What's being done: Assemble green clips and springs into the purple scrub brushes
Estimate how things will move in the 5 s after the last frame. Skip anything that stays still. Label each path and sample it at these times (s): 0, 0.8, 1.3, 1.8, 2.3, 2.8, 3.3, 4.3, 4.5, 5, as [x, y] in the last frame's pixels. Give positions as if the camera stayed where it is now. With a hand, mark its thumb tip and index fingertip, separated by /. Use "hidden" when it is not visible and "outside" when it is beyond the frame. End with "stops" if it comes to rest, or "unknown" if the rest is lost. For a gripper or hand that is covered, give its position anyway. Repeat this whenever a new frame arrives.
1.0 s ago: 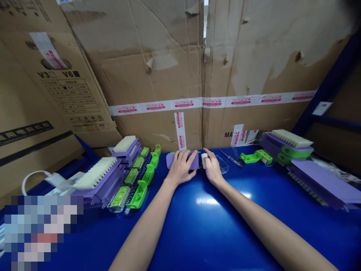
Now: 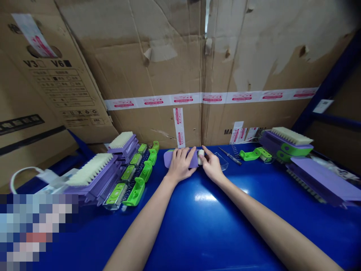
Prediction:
clear plastic cap: [222, 162] [222, 162] [222, 162] [222, 162] [222, 162] [222, 162] [215, 158] [206, 155] [207, 155] [204, 158]
white sponge-tipped insert: [201, 157] [199, 157] [198, 158] [199, 159] [198, 158] [194, 154] [194, 153] [195, 153] [195, 153] [197, 155]
left hand: [195, 164]/[195, 147] [194, 164]/[194, 150] [195, 164]/[196, 153] [196, 164]/[196, 153] [197, 163]/[195, 152] [192, 159]/[191, 148] [190, 159]/[189, 147] [191, 160]/[191, 147] [191, 160]/[191, 147] [196, 164]/[194, 148]
right hand: [199, 154]/[200, 144] [202, 153]/[199, 145] [200, 151]/[194, 153] [200, 151]/[196, 153] [199, 152]/[196, 152] [201, 150]/[197, 148] [214, 162]/[217, 148] [206, 154]/[210, 139] [206, 155]/[211, 139] [203, 158]/[206, 141]

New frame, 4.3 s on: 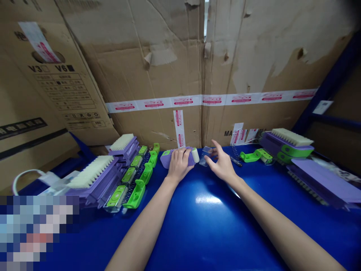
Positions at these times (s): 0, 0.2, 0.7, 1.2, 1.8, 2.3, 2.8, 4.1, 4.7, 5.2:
purple scrub brush: [179, 157] [179, 158] [180, 159] [182, 159] [183, 160] [182, 162] [184, 162] [198, 158] [204, 162] [204, 162]
purple scrub brush: [323, 181] [323, 181] [323, 181] [323, 181] [323, 181] [323, 181] [323, 181] [323, 181] [323, 181] [296, 188]
clear plastic cap: [207, 157] [207, 157] [205, 160] [202, 160] [202, 161] [202, 162] [204, 161] hidden hidden hidden
white sponge-tipped insert: [195, 155] [195, 155] [198, 157] [199, 159] [201, 161] [201, 163] [204, 161] hidden hidden hidden
left hand: [191, 162]/[191, 149] [191, 162]/[191, 149] [197, 166]/[194, 150] [199, 168]/[197, 152] [198, 168]/[199, 152] [201, 172]/[201, 156] [204, 172]/[203, 157] [197, 164]/[192, 153] [188, 157]/[187, 160] [190, 163]/[187, 167]
right hand: [206, 156]/[211, 141] [207, 157]/[211, 141] [204, 160]/[207, 144] [204, 160]/[207, 144] [202, 161]/[205, 143] [201, 161]/[203, 145] [198, 162]/[200, 150] [212, 151]/[211, 145] [225, 142]/[221, 138] unknown

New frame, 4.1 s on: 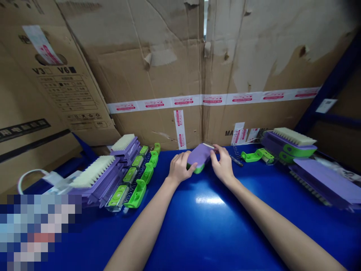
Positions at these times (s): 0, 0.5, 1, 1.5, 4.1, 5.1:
purple scrub brush: [199, 157] [205, 161] [205, 161] [205, 161] hidden [325, 181]
purple scrub brush: [326, 182] [326, 182] [298, 189] [277, 193] [220, 151] [220, 151]
left hand: [198, 163]/[193, 153] [189, 157]/[188, 160] [191, 163]/[188, 167] [191, 163]/[189, 167] [179, 154]/[178, 158] [180, 154]/[179, 158]
right hand: [213, 151]/[212, 145] [226, 142]/[222, 138] unknown

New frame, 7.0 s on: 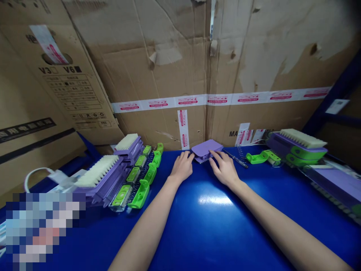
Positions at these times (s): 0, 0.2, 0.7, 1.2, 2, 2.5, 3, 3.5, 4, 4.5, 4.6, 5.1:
purple scrub brush: [207, 150] [207, 150] [205, 153] [203, 154] [191, 153] stops
green plastic clip: [257, 158] [257, 158] [257, 158] [257, 158] [264, 155] [268, 153] [267, 154] hidden hidden hidden hidden [249, 153]
left hand: [189, 163]/[195, 153] [192, 163]/[198, 158] [209, 174]/[210, 174] [207, 170]/[205, 154] [199, 159]/[194, 151] stops
right hand: [211, 159]/[210, 151] [211, 159]/[210, 151] [214, 157]/[211, 150] [220, 154]/[217, 149] [254, 151]/[254, 147] [250, 155]/[248, 150] [249, 160]/[247, 152] [248, 159]/[248, 151] [247, 158]/[247, 151] [245, 155]/[246, 152] [247, 156]/[246, 152] [249, 160]/[246, 153]

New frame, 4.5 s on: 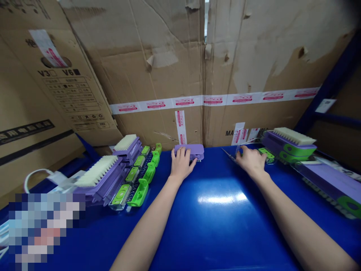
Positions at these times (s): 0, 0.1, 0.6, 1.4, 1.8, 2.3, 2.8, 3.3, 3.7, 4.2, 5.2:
purple scrub brush: [189, 152] [189, 152] [189, 153] [189, 152] [189, 152] [189, 152] [188, 152] [188, 152] [192, 151] [192, 151] [200, 156]
green plastic clip: hidden hidden [244, 151] [244, 151] [244, 151] [244, 151] [244, 151] [244, 151] [244, 151] [243, 151] [214, 162]
left hand: [195, 158]/[191, 151] [195, 158]/[191, 151] [195, 158]/[190, 151] [195, 158]/[190, 150] [195, 158]/[191, 150] [195, 158]/[190, 150] [194, 158]/[190, 150] [194, 156]/[186, 148] [191, 155]/[182, 147] [192, 156]/[183, 147] [201, 163]/[192, 151]
right hand: [240, 153]/[241, 150] [242, 154]/[242, 151] [244, 158]/[242, 151] [258, 150]/[259, 145] [259, 152]/[261, 148] [260, 150]/[259, 146] [256, 152]/[254, 146] [257, 151]/[256, 146] [259, 151]/[260, 148] [242, 154]/[248, 149] [218, 152]/[216, 152]

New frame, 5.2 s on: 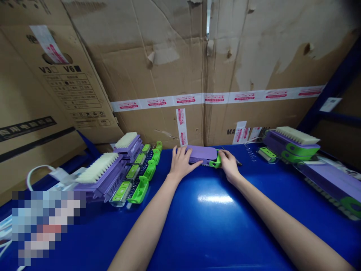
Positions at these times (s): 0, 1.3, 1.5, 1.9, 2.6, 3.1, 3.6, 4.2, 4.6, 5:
purple scrub brush: [201, 154] [198, 159] [195, 160] [193, 160] [193, 160] [194, 160] [196, 160] [194, 158] [198, 156] [198, 152]
green plastic clip: [215, 160] [213, 165] [212, 164] [210, 162] [207, 156] [208, 154] [207, 153] [207, 152] [207, 156] [207, 159]
left hand: [201, 161]/[192, 150] [205, 169]/[202, 148] [205, 169]/[202, 150] [204, 168]/[204, 153] [204, 167]/[203, 153] [204, 168]/[202, 151] [203, 167]/[204, 149] [201, 165]/[203, 151] [205, 165]/[197, 147] [201, 160]/[194, 149]
right hand: [219, 150]/[217, 151] [215, 152]/[211, 149] [213, 154]/[210, 149] [211, 157]/[208, 149] [206, 159]/[206, 148] [207, 156]/[204, 150] [210, 155]/[207, 148] [209, 159]/[205, 147] [211, 154]/[211, 144] [212, 154]/[212, 146]

